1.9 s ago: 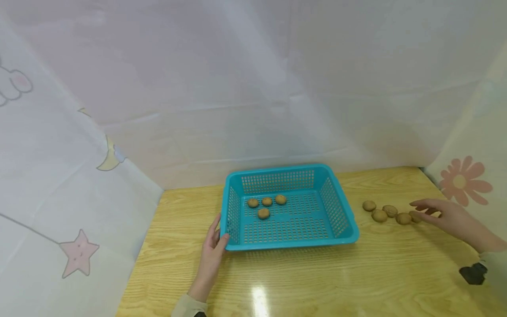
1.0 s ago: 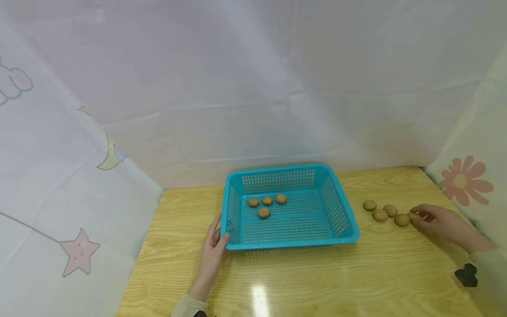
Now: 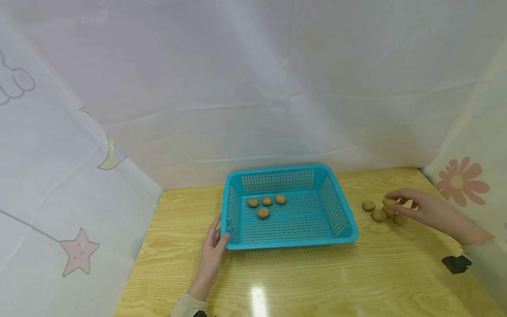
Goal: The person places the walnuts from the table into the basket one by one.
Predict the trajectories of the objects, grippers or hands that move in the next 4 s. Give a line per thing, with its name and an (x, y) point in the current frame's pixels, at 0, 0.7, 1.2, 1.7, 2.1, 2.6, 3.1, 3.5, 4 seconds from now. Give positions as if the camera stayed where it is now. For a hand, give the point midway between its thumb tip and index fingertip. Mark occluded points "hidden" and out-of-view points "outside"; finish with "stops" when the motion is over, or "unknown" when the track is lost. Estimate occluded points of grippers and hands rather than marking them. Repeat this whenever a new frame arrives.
brown walnut: (389, 202) (345, 187) (314, 183) (296, 183) (286, 190) (279, 205) (276, 212) stops
right hand: (397, 205) (351, 189) (321, 186) (302, 185) (291, 193) (283, 208) (280, 215) (282, 209) (296, 198)

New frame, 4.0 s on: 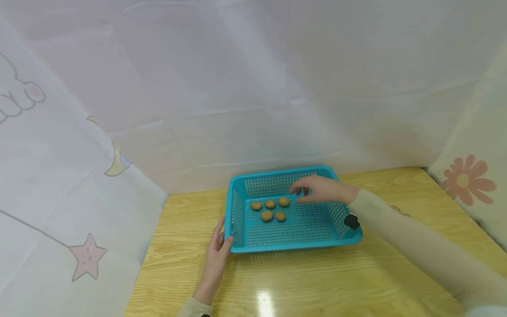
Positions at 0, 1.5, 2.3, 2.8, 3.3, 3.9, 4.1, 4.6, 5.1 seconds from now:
brown walnut: (406, 216) (406, 216) (406, 216) (403, 222) (403, 213) (387, 204) (381, 201) (356, 189) (327, 183)
right hand: (299, 200) (387, 203) (413, 218) (411, 223) (411, 214) (396, 206) (389, 202) (364, 192) (334, 185)

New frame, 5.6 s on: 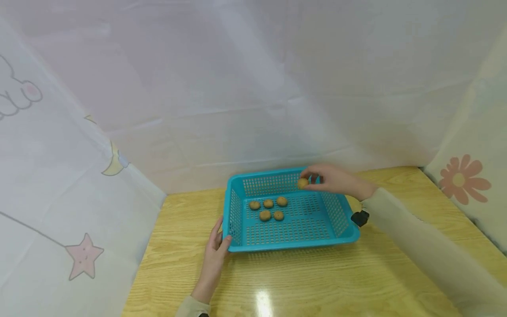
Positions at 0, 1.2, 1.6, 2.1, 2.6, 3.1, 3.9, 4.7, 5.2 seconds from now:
brown walnut: (303, 183) (279, 206) stops
right hand: (308, 185) (282, 209) (284, 207) (292, 197) (315, 193) (349, 195) (391, 207) (397, 212) (397, 211)

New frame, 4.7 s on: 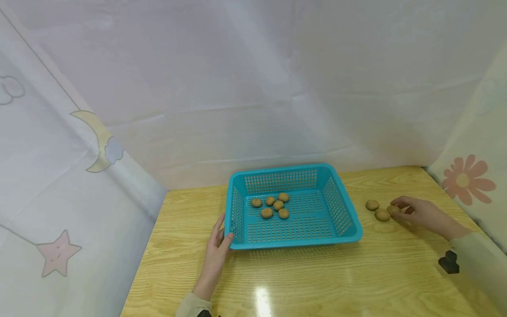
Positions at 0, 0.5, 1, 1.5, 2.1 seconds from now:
brown walnut: (393, 210) (394, 210) (385, 201) (367, 193) (330, 181)
right hand: (399, 212) (400, 210) (394, 203) (375, 195) (337, 183)

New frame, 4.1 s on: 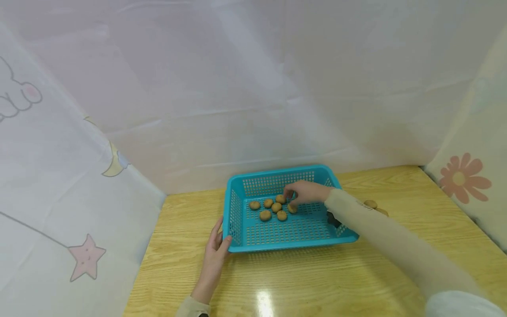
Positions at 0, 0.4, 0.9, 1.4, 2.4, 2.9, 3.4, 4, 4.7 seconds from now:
brown walnut: (382, 211) (382, 211) (382, 211) (382, 211) (379, 214) (379, 215) (378, 210) (363, 194) (323, 178)
right hand: (292, 204) (300, 194) (330, 187) (369, 195) (383, 214) (383, 216) (383, 212) (369, 196) (327, 180)

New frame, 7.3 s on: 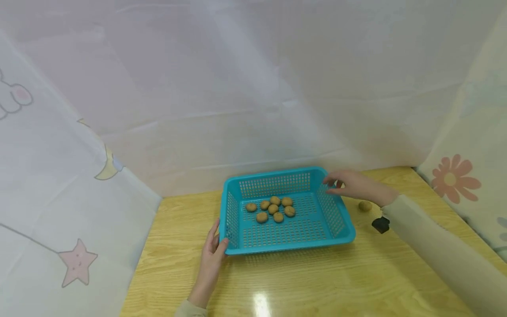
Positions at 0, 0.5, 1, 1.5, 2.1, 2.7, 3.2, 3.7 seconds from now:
brown walnut: (364, 206) (364, 206) (364, 206) (365, 206) (363, 201) (351, 189) (323, 183) (303, 183)
right hand: (330, 189) (358, 197) (367, 204) (367, 207) (364, 202) (354, 191) (327, 186) (306, 185)

